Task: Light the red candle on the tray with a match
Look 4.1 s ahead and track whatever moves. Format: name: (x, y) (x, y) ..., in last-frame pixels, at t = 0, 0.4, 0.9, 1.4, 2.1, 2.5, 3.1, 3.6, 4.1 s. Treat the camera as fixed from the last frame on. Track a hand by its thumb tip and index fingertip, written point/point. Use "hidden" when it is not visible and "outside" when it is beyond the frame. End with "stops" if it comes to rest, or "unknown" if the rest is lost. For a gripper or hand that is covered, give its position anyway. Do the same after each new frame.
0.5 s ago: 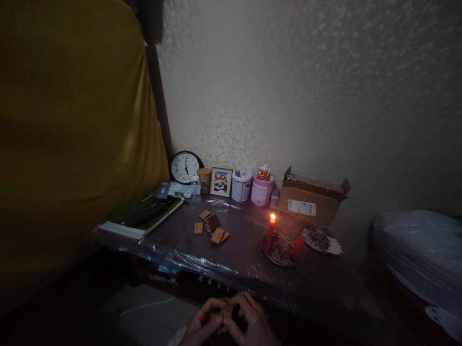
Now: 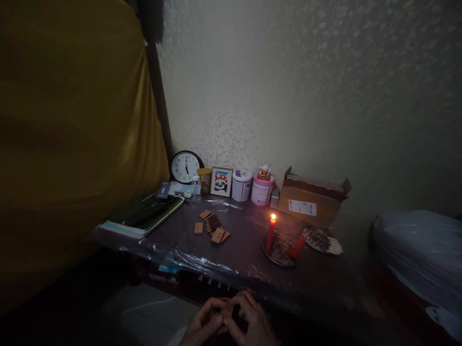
small brown matchbox: (227, 313) (226, 314) (227, 313) (227, 313) (226, 313) (229, 311) (256, 286) (251, 293) (252, 296)
left hand: (223, 318)/(227, 311) (221, 317)/(227, 310) (221, 318)/(226, 311) (221, 319)/(225, 310) (220, 319)/(226, 310) (223, 316)/(228, 308) (254, 291)/(255, 279) (249, 296)/(252, 287) (249, 301)/(251, 287)
right hand: (230, 320)/(228, 313) (230, 320)/(228, 313) (231, 320)/(229, 314) (232, 321)/(229, 315) (232, 320)/(228, 314) (233, 317)/(231, 311) (259, 292)/(258, 282) (254, 299)/(253, 283) (255, 302)/(254, 287)

